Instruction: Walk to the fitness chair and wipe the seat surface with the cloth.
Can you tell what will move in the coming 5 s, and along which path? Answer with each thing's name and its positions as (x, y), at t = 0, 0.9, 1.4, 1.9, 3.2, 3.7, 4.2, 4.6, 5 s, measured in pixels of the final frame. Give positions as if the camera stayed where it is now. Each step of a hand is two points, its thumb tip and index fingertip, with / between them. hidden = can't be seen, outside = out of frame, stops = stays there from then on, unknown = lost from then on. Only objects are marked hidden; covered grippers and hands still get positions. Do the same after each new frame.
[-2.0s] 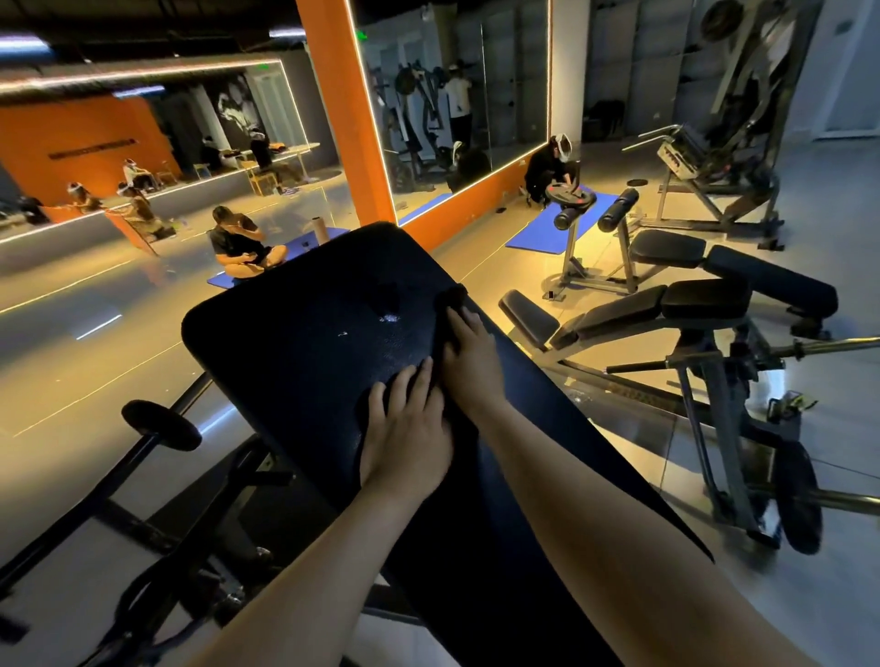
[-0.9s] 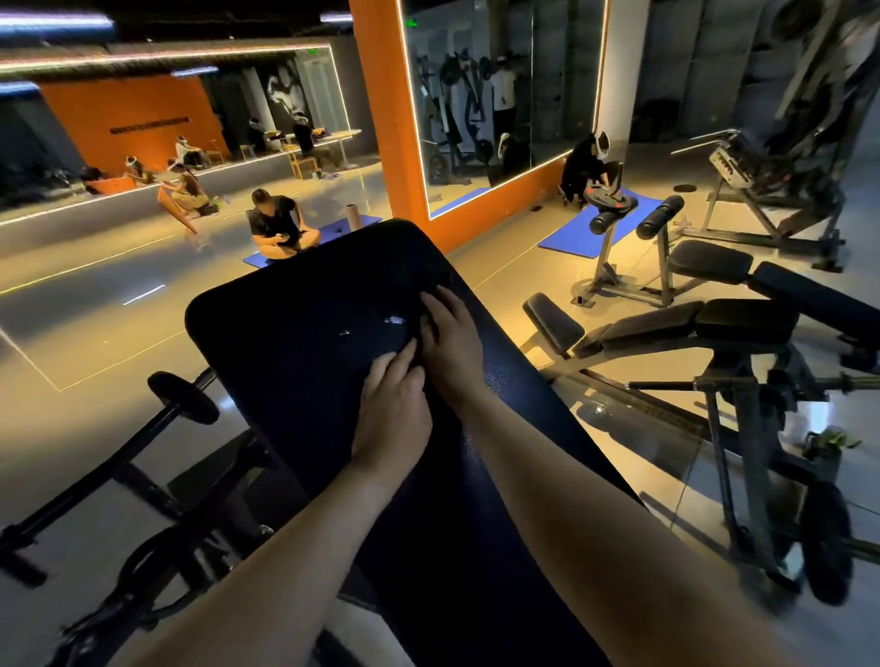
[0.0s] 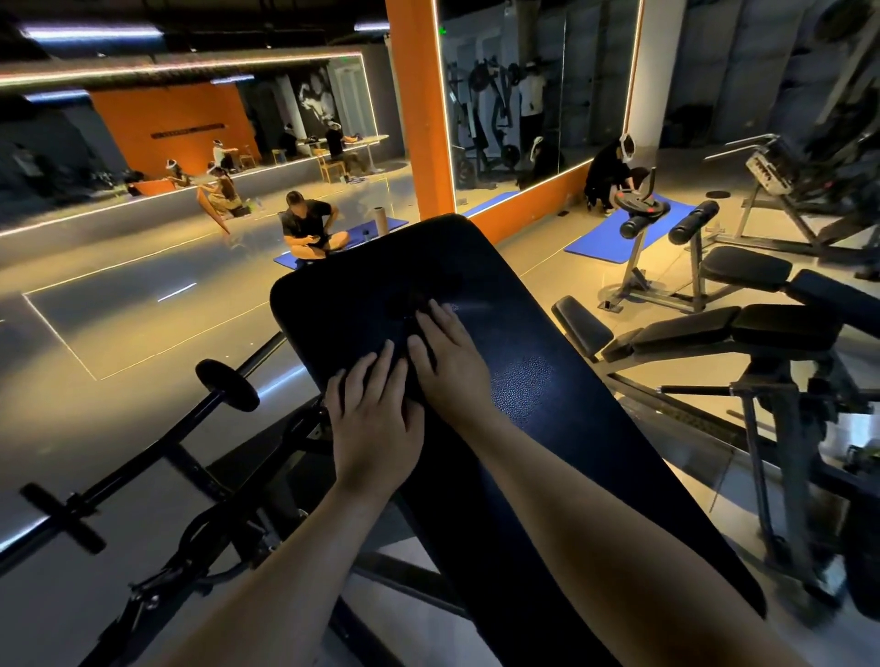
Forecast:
dark brown cloth: (419, 312) (386, 347) (407, 331) (398, 323) (442, 319) (465, 341) (454, 387) (405, 370) (331, 309)
left hand: (405, 398)/(396, 360) (385, 402)/(385, 354) (389, 372)/(383, 327) (377, 375)/(368, 333) (382, 390)/(381, 342) (366, 376)/(378, 338) (353, 389)/(371, 351) (313, 378)/(324, 336) (300, 374)/(324, 333)
right hand: (417, 339)/(420, 314) (396, 359)/(386, 324) (405, 327)/(410, 327) (396, 323)/(391, 321) (443, 342)/(449, 316) (450, 362)/(455, 349) (444, 407)/(438, 401) (401, 388)/(408, 371) (331, 332)/(335, 314)

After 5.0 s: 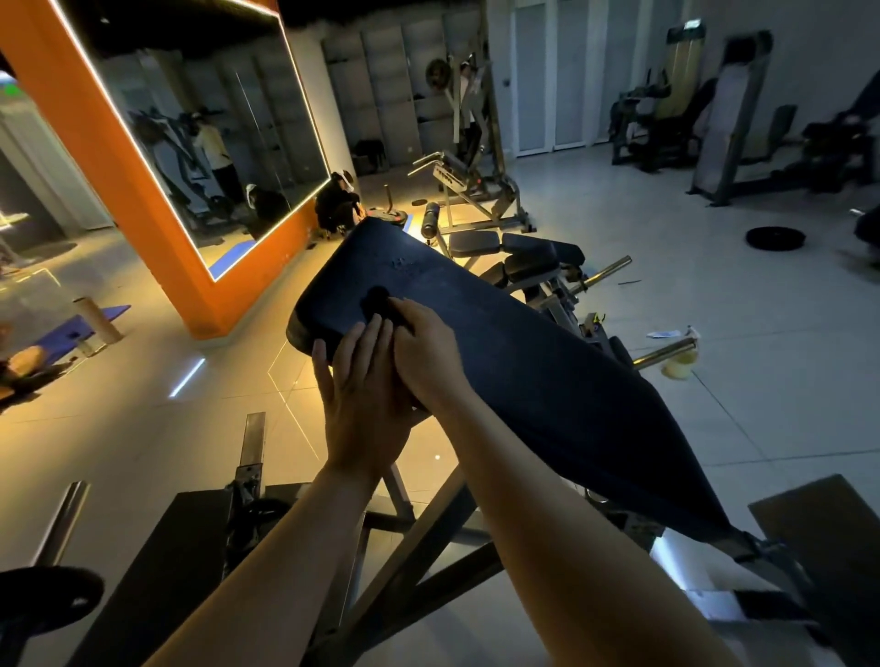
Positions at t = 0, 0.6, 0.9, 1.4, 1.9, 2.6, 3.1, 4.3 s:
dark brown cloth: (381, 305) (439, 301) (494, 319) (510, 315) (499, 336) (408, 257) (387, 235) (386, 208)
left hand: (410, 363)/(385, 330) (415, 340)/(402, 317) (423, 340)/(407, 320) (434, 328)/(422, 315) (437, 328)/(426, 319) (414, 310)/(396, 286) (392, 276)/(374, 248) (408, 261)/(387, 232)
right hand: (397, 324)/(381, 312) (448, 313)/(436, 298) (491, 328)/(480, 330) (514, 319)/(514, 310) (523, 336)/(504, 330) (402, 273)/(393, 256) (385, 257)/(378, 242) (384, 218)/(372, 213)

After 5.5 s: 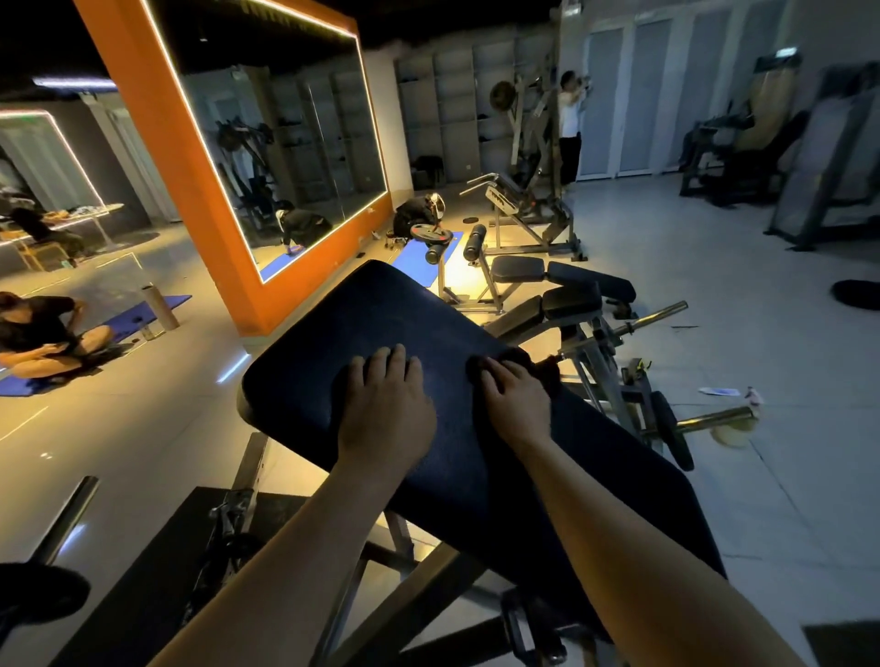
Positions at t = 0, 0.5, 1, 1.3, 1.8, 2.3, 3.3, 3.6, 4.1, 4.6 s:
dark brown cloth: (509, 367) (416, 349) (290, 356) (430, 439) (489, 420) (545, 377) (439, 361) (499, 352) (535, 372) (594, 413)
left hand: (429, 388)/(413, 353) (346, 407)/(342, 377) (310, 457)/(256, 403) (362, 497)/(344, 439) (426, 461)/(415, 422) (492, 410)/(461, 389) (430, 427)/(406, 397) (486, 435)/(453, 403) (502, 454)/(476, 424) (550, 496)/(531, 462)
right hand: (486, 371)/(487, 358) (385, 357)/(376, 337) (282, 381)/(264, 358) (432, 439)/(428, 420) (477, 420)/(487, 395) (549, 385)/(542, 374) (448, 380)/(429, 352) (494, 370)/(479, 350) (533, 388)/(528, 368) (586, 422)/(579, 413)

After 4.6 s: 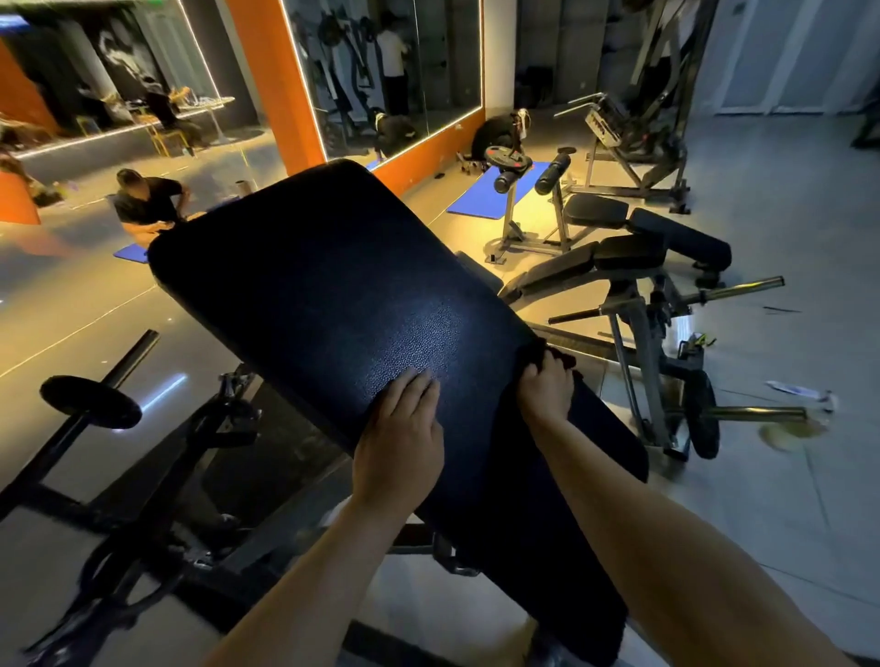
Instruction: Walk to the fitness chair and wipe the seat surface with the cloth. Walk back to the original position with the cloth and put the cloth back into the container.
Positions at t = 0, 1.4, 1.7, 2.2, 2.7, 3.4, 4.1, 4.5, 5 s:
dark brown cloth: (545, 359) (444, 422) (570, 508) (517, 380) (476, 293) (432, 261) (617, 583) outside outside
left hand: (429, 416)/(433, 384) (421, 512)/(422, 452) (456, 533)/(459, 480) (487, 446)/(486, 402) (413, 337)/(406, 304) (385, 312)/(393, 293) (525, 534)/(540, 526) outside outside
right hand: (530, 365)/(532, 357) (438, 447)/(445, 411) (554, 541)/(565, 503) (510, 408)/(515, 376) (462, 308)/(460, 292) (421, 278)/(419, 262) (606, 594)/(604, 570) outside outside

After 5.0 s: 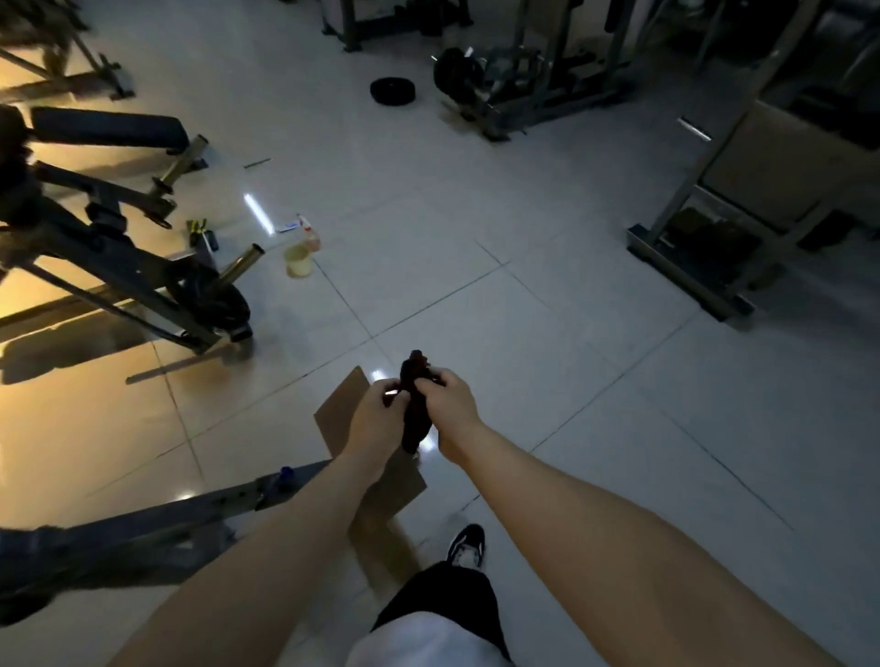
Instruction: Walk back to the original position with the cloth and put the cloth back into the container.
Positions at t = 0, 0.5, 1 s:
dark brown cloth: (415, 395) (434, 247) (375, 162)
left hand: (402, 391)/(406, 383) (427, 248)/(430, 245) (373, 168)/(368, 164)
right hand: (419, 385)/(416, 373) (434, 246)/(431, 238) (379, 165)/(375, 162)

